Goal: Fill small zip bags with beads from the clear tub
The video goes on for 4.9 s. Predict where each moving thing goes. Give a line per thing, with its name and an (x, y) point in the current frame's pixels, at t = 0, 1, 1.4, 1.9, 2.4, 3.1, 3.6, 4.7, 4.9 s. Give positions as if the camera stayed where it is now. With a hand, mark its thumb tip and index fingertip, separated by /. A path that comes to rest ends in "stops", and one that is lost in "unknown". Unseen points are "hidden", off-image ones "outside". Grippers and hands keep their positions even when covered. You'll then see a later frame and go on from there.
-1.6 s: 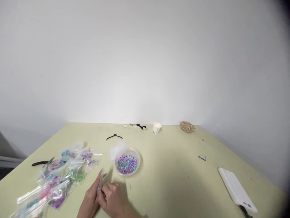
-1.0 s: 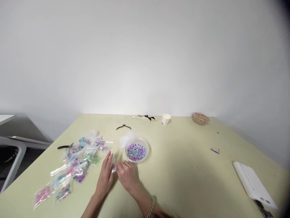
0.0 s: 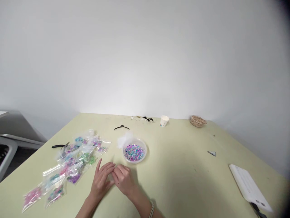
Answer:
small clear zip bag: (110, 176) (114, 152) (116, 153) (114, 152) (116, 152) (112, 155) (112, 151) (117, 158) (117, 157)
left hand: (115, 176)/(117, 168) (112, 145)/(116, 143) (123, 153)/(120, 146) (122, 149)/(118, 147) (123, 150)/(120, 153) (113, 147)/(112, 151) (119, 149)/(117, 151) (124, 155)/(123, 155) (124, 153)/(123, 154)
right hand: (114, 170)/(114, 174) (134, 148)/(133, 149) (116, 149)/(117, 150) (133, 151)/(131, 150) (121, 145)/(120, 146) (130, 153)/(129, 153) (127, 146)/(126, 147) (119, 156)/(116, 156) (122, 152)/(118, 152)

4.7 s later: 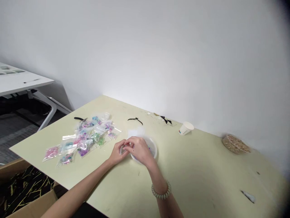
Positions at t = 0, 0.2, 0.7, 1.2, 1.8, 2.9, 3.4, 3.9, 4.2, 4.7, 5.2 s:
small clear zip bag: (122, 150) (122, 148) (120, 145) (121, 148) (121, 146) (120, 146) stops
left hand: (130, 149)/(129, 148) (131, 147)/(129, 147) (128, 143)/(126, 145) (130, 147)/(129, 147) (130, 146)/(127, 148) (130, 145)/(125, 148) (129, 144)/(123, 146) (127, 144)/(123, 146) stops
right hand: (124, 148)/(122, 147) (129, 145)/(125, 144) (135, 150)/(133, 151) (126, 144)/(125, 143) (136, 151)/(134, 150) (135, 143)/(134, 141) (136, 148)/(134, 149) (126, 141)/(124, 140) (138, 146)/(135, 144) (138, 143)/(136, 143) (129, 142)/(126, 140)

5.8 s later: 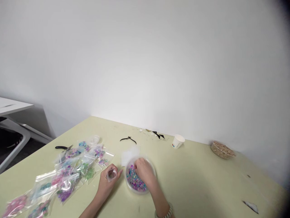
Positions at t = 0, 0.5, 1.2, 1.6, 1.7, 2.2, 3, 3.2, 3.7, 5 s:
right hand: (139, 167)/(135, 169) (118, 172)/(115, 173) (141, 167)/(136, 168) (139, 166)/(134, 169) (136, 165)/(132, 167) (118, 172)/(113, 171) (134, 168)/(133, 167) (120, 173)/(119, 172) (138, 175)/(135, 173) (120, 168)/(119, 169)

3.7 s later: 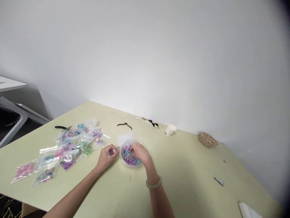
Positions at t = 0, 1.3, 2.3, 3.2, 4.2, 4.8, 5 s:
right hand: (132, 154)/(129, 152) (116, 147)/(115, 148) (130, 155)/(128, 153) (116, 150)/(115, 150) (127, 149)/(124, 150) (116, 148)/(114, 148) (127, 147)/(125, 147)

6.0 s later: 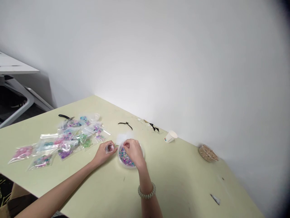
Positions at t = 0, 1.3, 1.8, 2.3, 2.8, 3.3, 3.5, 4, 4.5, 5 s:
left hand: (118, 148)/(113, 151) (114, 151)/(111, 151) stops
right hand: (125, 146)/(122, 147) (112, 149)/(110, 149) stops

